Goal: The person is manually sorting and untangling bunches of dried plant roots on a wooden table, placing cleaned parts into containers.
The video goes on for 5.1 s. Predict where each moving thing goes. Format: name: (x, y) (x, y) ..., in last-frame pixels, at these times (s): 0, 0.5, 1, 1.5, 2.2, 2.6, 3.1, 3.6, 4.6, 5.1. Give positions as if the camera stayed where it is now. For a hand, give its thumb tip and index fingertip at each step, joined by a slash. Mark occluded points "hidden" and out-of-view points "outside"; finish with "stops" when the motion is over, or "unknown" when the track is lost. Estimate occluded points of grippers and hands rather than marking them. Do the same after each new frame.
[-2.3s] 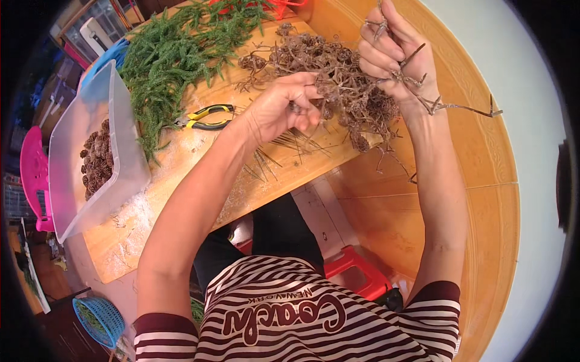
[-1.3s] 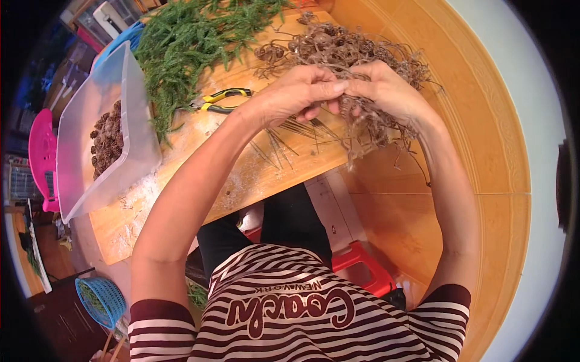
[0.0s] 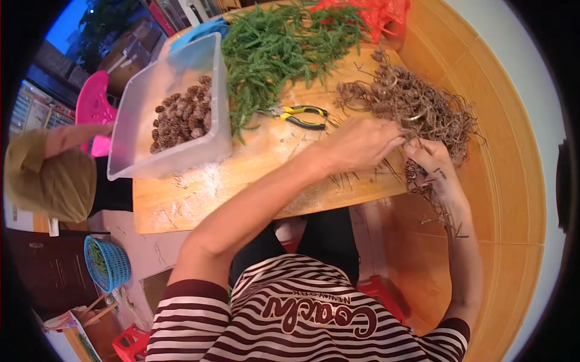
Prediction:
tangled bunch of dried brown twigs with cones: (419, 113) (416, 114) (424, 115) (416, 116) (420, 114) (424, 115) (430, 113) (436, 121) (422, 128) (426, 123)
left hand: (395, 146)/(392, 140) (367, 113)/(358, 124) (387, 129)/(390, 136) (412, 152)/(397, 159) (388, 159)/(386, 149) (390, 131)/(389, 123) (404, 123)/(402, 116) (389, 119)/(389, 112) (171, 96)/(167, 95) (332, 84)/(316, 60)
right hand: (409, 149)/(407, 162) (417, 149)/(412, 157) (425, 114)/(414, 133) (408, 123)/(399, 143) (399, 145)/(405, 163) (407, 125)/(409, 146) (423, 118)/(421, 130) (412, 118)/(412, 133) (466, 100)/(451, 109) (476, 106)/(464, 126)

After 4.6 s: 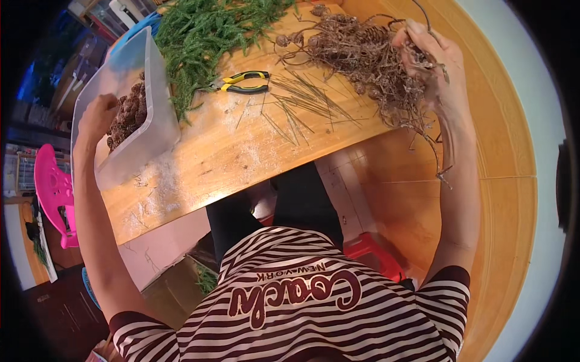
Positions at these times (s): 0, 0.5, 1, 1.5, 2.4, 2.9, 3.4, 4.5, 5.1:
tangled bunch of dried brown twigs with cones: (367, 62) (369, 54) (373, 51) (363, 50) (355, 49) (371, 57) (372, 57) (374, 61) (364, 68)
left hand: (117, 100)/(113, 101) (253, 37)/(236, 20) (359, 77)/(339, 66) (361, 69)/(332, 57) (358, 81)/(346, 89) (367, 115)/(359, 117) (129, 79)/(121, 81) (340, 67)/(334, 68) (340, 70)/(335, 69)
right hand: (412, 23)/(398, 38) (424, 27)/(416, 51) (378, 57)/(380, 78) (367, 59)/(368, 76) (375, 23)/(378, 49) (413, 11)/(402, 15) outside/(436, 22) outside/(402, 10) (371, 47)/(346, 24)

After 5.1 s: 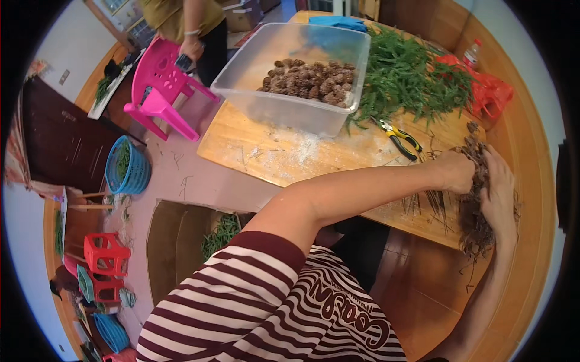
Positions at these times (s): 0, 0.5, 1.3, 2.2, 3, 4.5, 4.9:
tangled bunch of dried brown twigs with cones: (477, 195) (486, 202) (493, 197) (489, 195) (489, 198) (486, 198) (484, 205)
left hand: (463, 185)/(459, 181) (462, 185)/(455, 180) (454, 180)/(449, 175) (458, 181)/(448, 175) (459, 198)/(454, 206) (331, 64)/(329, 46) (419, 88)/(416, 68)
right hand: (490, 185)/(488, 159) (480, 191)/(480, 170) (461, 186)/(461, 166) (467, 179)/(473, 170) (463, 171)/(467, 174) (501, 179)/(499, 176) (495, 179)/(492, 180)

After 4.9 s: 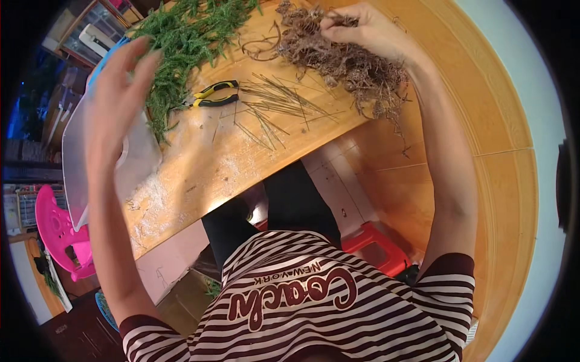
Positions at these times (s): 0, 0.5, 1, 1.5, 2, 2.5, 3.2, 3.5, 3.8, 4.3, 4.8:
tangled bunch of dried brown twigs with cones: (346, 59) (347, 63) (348, 53) (346, 57) (349, 52) (349, 52) (347, 46) (348, 47) (344, 43) stops
left hand: (151, 57)/(144, 42) (305, 46)/(297, 37) (290, 22)/(281, 24) (341, 52)/(326, 52) (316, 88)/(307, 88) (326, 76)/(311, 68) (318, 65)/(312, 58) (322, 65)/(317, 66) (327, 64)/(326, 74) (335, 70)/(334, 81) (336, 76)/(339, 84)
right hand: (328, 25)/(328, 30) (316, 37)/(321, 47) (307, 32)/(313, 33) (329, 3)/(333, 3) outside/(370, 2) outside/(359, 3) (379, 7)/outside (347, 58)/(342, 42) (342, 69)/(332, 55) (338, 58)/(333, 45) (313, 46)/(322, 46)

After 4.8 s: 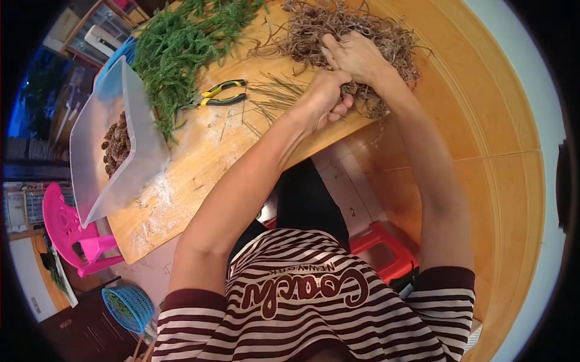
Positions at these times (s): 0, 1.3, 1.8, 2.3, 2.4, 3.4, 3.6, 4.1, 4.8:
tangled bunch of dried brown twigs with cones: (353, 43) (352, 46) (372, 52) (362, 50) (357, 48) stops
left hand: (349, 75)/(352, 84) (202, 112)/(201, 109) (353, 50)/(341, 45) (339, 64)/(331, 63) (331, 61)/(323, 63) (347, 93)/(347, 96) (357, 86)/(350, 76) (374, 79)/(364, 71) (362, 81)/(359, 92)
right hand: (326, 46)/(335, 46) (351, 17)/(357, 35) (366, 19)/(364, 35) (363, 37)/(360, 39) (358, 45)/(352, 44) (338, 32)/(349, 38) (346, 25)/(359, 36) (344, 32)/(361, 41) (345, 47)/(356, 40)

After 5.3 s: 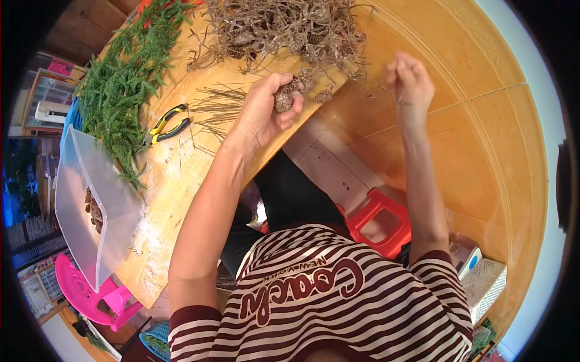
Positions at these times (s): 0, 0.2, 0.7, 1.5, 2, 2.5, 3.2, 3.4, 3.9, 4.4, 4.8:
small dried twig with cones: (319, 83) (325, 86) (334, 91) (329, 86) (317, 84) (319, 88) (315, 91) (309, 86) (308, 76) (297, 76) (304, 62)
handful of small brown pine cones: (285, 98) (289, 102) (294, 107) (308, 111) (303, 114) (310, 119) (318, 129) (316, 121) (317, 116) (311, 114) hidden
left hand: (291, 80)/(298, 87) (291, 82)/(303, 88) (297, 83)/(305, 86) (317, 82)/(313, 94) (319, 91)/(316, 97) (322, 101)/(322, 103) (321, 111)/(321, 116) (314, 102)/(316, 109) (315, 101)/(320, 105) (307, 101)/(314, 111) (339, 153)/(338, 161)
right hand: (401, 62)/(397, 54) (353, 107)/(352, 95) (327, 85)/(317, 92) (326, 70)/(309, 73) (317, 61)/(306, 77) (310, 65)/(310, 81) (296, 65)/(308, 79) (292, 59)/(305, 69) (292, 58)/(306, 70) (287, 57)/(298, 64) (294, 49)/(305, 57)

